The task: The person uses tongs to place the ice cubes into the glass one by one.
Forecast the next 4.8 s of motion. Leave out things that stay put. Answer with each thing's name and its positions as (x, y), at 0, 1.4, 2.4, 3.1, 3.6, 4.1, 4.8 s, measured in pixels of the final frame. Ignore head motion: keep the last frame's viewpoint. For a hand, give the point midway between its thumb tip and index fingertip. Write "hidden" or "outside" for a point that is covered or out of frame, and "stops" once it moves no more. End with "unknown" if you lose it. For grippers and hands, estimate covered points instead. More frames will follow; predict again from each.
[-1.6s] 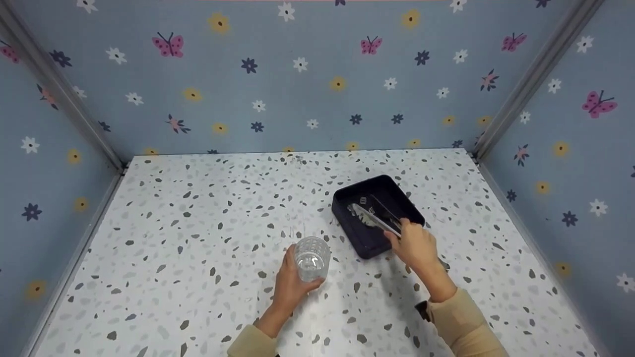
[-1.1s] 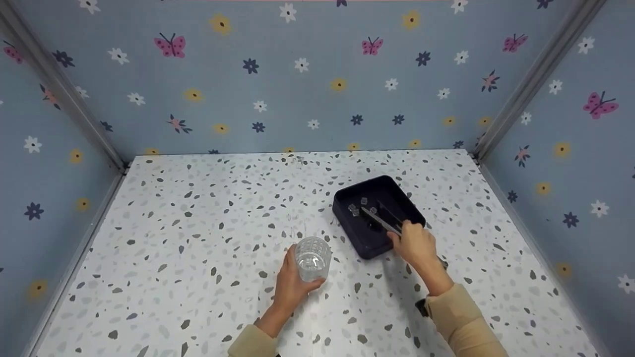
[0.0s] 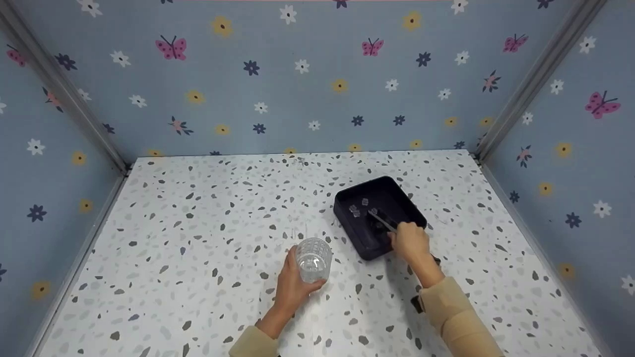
metal tongs: (387, 225) (390, 224) (395, 220) (392, 221) (373, 231) (358, 247) (351, 251)
clear ice cube: hidden (378, 220) (379, 215) (366, 208) (345, 217) (327, 234) hidden
right hand: (387, 227) (390, 228) (394, 226) (392, 230) (375, 241) (359, 253) (353, 251)

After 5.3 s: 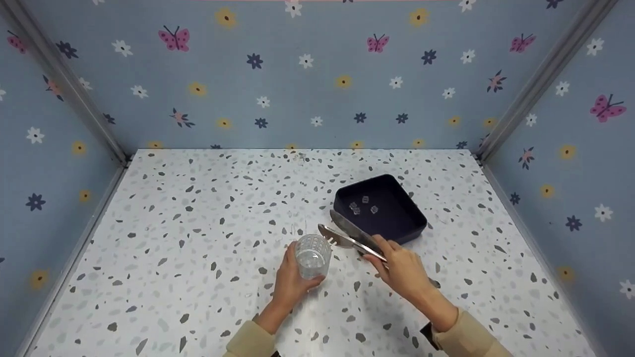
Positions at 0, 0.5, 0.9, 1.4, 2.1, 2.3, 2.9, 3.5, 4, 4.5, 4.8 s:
metal tongs: (360, 244) (373, 238) (385, 231) (393, 224) (397, 217) (398, 216) (394, 215) stops
right hand: (361, 244) (374, 235) (385, 228) (394, 220) (397, 214) (398, 214) (393, 213) stops

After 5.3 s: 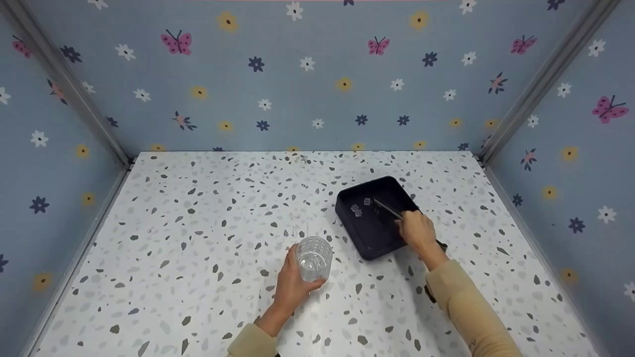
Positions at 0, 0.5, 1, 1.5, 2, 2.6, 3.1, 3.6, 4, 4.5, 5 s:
metal tongs: (394, 213) (395, 213) (397, 213) (396, 215) (387, 219) (375, 225) (361, 232) (351, 242) (349, 243) (357, 241) (370, 230)
clear ice cube: (377, 210) (378, 210) (378, 209) (374, 208) (360, 207) (346, 213) (331, 221) (319, 234) hidden hidden hidden
right hand: (393, 216) (394, 217) (396, 216) (393, 218) (385, 222) (375, 231) (363, 239) (353, 246) (351, 245) (357, 240) (369, 230)

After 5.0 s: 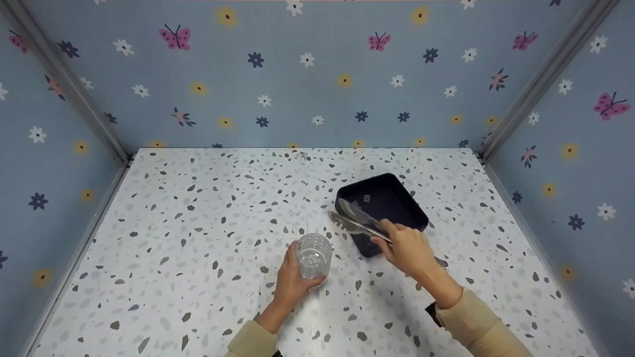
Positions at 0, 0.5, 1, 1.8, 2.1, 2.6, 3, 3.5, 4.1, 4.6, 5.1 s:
metal tongs: (370, 227) (382, 218) (390, 212) (391, 207) (391, 206) (386, 204) stops
right hand: (369, 227) (380, 216) (387, 209) stops

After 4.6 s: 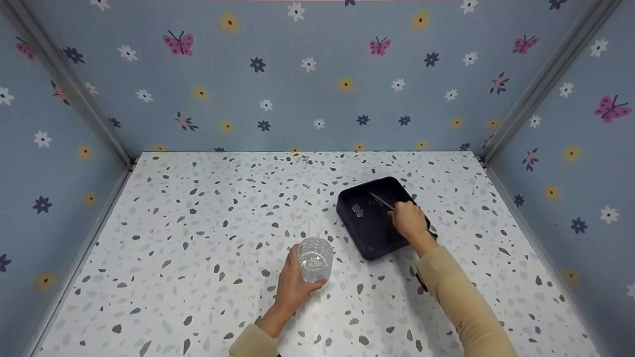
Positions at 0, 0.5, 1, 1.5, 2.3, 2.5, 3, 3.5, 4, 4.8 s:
metal tongs: (387, 204) (388, 204) (392, 205) (395, 207) (393, 211) (389, 214) (377, 219) (365, 230) (354, 241) (349, 248)
clear ice cube: (373, 202) (374, 202) (376, 202) (376, 201) (369, 200) (363, 201) (348, 207) (334, 217) (322, 231) (313, 259)
right hand: (387, 207) (388, 209) (391, 209) (394, 210) (390, 215) (387, 217) (378, 226) (366, 234) (357, 244) (351, 249)

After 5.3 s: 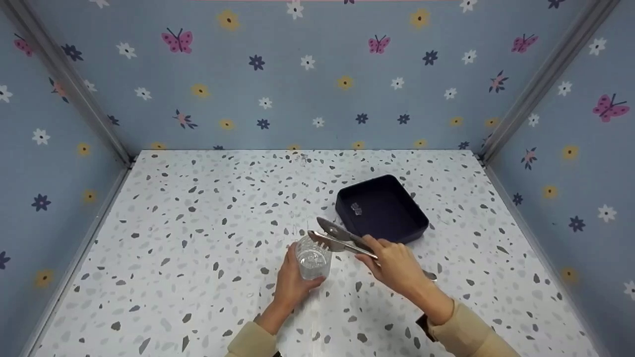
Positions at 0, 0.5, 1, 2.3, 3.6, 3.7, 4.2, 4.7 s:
metal tongs: (350, 243) (359, 240) (373, 230) (384, 220) (377, 216) stops
right hand: (353, 244) (360, 238) (373, 228) (384, 215) (378, 218) stops

